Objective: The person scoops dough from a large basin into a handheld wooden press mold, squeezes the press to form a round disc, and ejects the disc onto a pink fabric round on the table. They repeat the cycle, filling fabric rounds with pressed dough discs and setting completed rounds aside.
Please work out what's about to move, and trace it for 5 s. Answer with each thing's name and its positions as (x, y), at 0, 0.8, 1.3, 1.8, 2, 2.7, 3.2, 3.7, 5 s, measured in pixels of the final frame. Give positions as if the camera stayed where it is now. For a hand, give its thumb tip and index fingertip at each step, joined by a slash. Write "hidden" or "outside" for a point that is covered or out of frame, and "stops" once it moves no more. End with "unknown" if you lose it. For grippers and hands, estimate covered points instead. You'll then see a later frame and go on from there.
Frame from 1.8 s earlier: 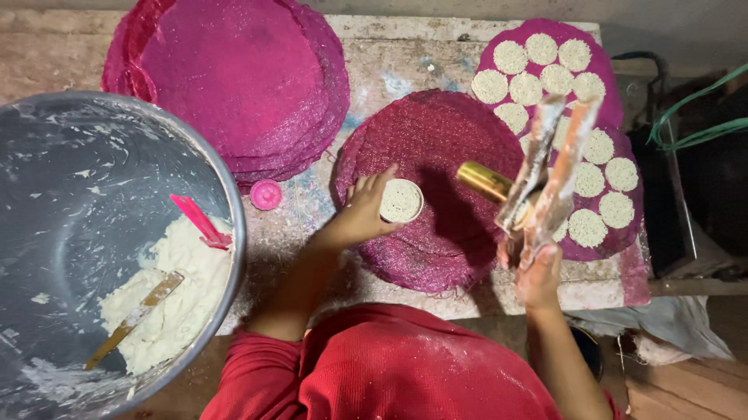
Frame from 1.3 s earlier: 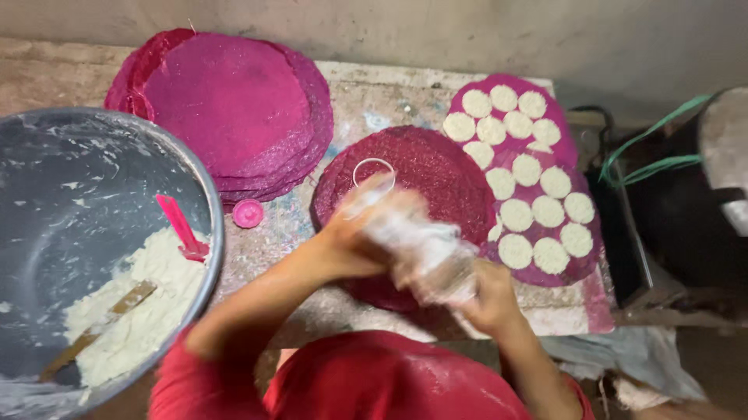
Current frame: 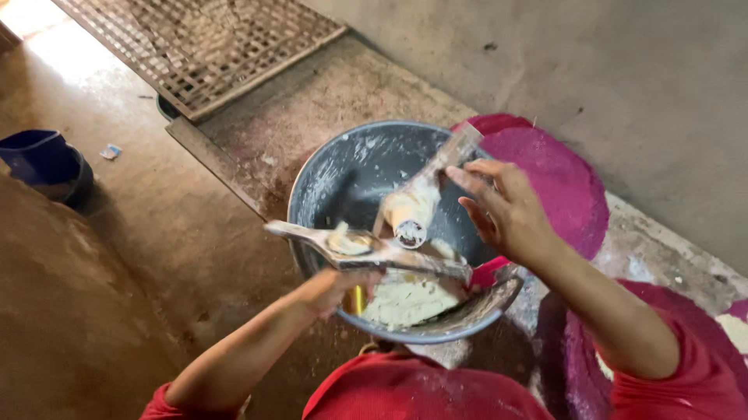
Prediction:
wooden dough press with brass cylinder: (374, 243) (328, 237) (340, 203) (375, 219) (382, 210) (381, 228) (351, 200) (386, 239) (610, 402)
flat wooden dough spatula: hidden (434, 185) (424, 203) (456, 186) (434, 175) (402, 244) (384, 240) (395, 254) (382, 291)
left hand: (374, 279)/(380, 270) (327, 266)/(335, 256) (361, 227)/(369, 220) (390, 243)/(374, 191) (405, 233)/(367, 167) (390, 247)/(378, 210) (359, 213)/(326, 170) (394, 253)/(396, 215) outside
right hand: (468, 203)/(459, 177) (477, 209)/(455, 181) (434, 222)/(427, 205) (489, 202)/(481, 197) (469, 206)/(464, 184) (427, 252)/(410, 237) (412, 265)/(406, 247) (417, 265)/(416, 253) outside/(686, 392)

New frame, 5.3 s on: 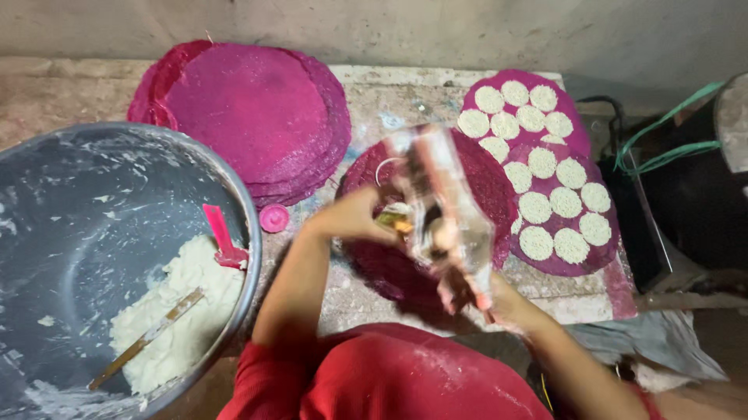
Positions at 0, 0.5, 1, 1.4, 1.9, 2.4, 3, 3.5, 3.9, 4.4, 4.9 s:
wooden dough press with brass cylinder: (438, 216) (554, 222) (515, 223) (419, 229) (385, 192) (396, 180) (396, 180) (389, 183) (491, 171) (534, 203) (352, 356)
white plastic ring: (394, 176) (394, 176) (388, 214) (385, 213) (385, 213) (385, 213) (385, 213) (385, 213) (388, 214) (387, 172) (382, 168)
left hand: (399, 233)/(414, 198) (363, 228)/(337, 194) (376, 251)/(385, 233) (320, 154)/(376, 144) (299, 141)/(316, 152) (323, 129)/(333, 141) (325, 133)/(333, 142) (326, 129)/(343, 131) (387, 245)/(386, 183) (404, 203)/(398, 128) (346, 352)/(353, 305)
right hand: (465, 282)/(445, 276) (557, 295)/(512, 258) (536, 289)/(487, 257) (462, 239)/(442, 278) (416, 205)/(443, 237) (424, 195)/(445, 209) (427, 193)/(445, 211) (417, 197)/(425, 186) (515, 225)/(480, 219) (521, 265)/(502, 265) (415, 350)/(404, 292)

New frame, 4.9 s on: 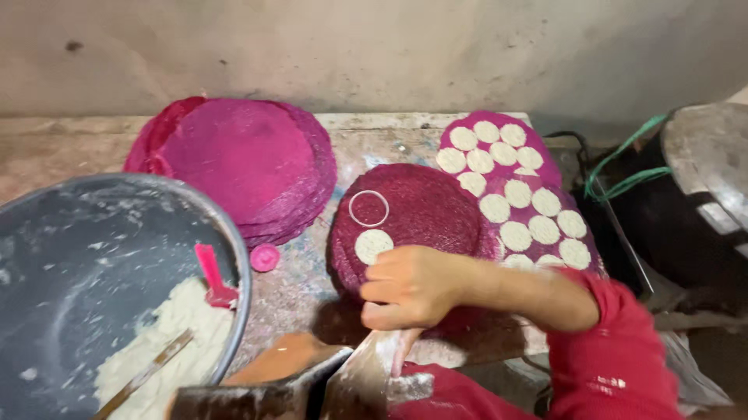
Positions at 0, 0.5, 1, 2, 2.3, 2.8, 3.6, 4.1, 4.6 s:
wooden dough press with brass cylinder: (339, 385) outside (41, 393) outside outside (53, 385) outside outside outside
flat wooden dough spatula: (145, 373) (145, 373) (149, 376) (156, 383) (110, 358) (22, 412) outside outside outside
left hand: (335, 384)/(340, 336) outside/(155, 419) outside/(82, 416) outside (2, 397)/outside (86, 386)/(77, 355) (3, 405)/outside (21, 395)/outside outside
right hand: (397, 371)/(385, 315) outside/(277, 415) (47, 292)/outside (203, 364)/(163, 375) (154, 326)/(157, 326) (91, 378)/(76, 376) (68, 306)/(43, 320) (27, 347)/(3, 351) outside

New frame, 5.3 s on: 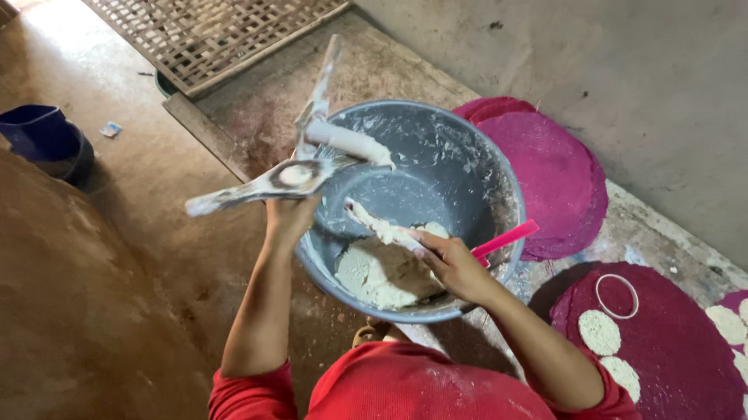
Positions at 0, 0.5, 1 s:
wooden dough press with brass cylinder: (304, 169) (437, 249) (398, 227)
left hand: (320, 180)/(314, 162) (452, 276)/(449, 255) (428, 259)/(425, 234)
right hand: (415, 257)/(401, 233) (549, 293)/(556, 268) (503, 274)/(487, 255)

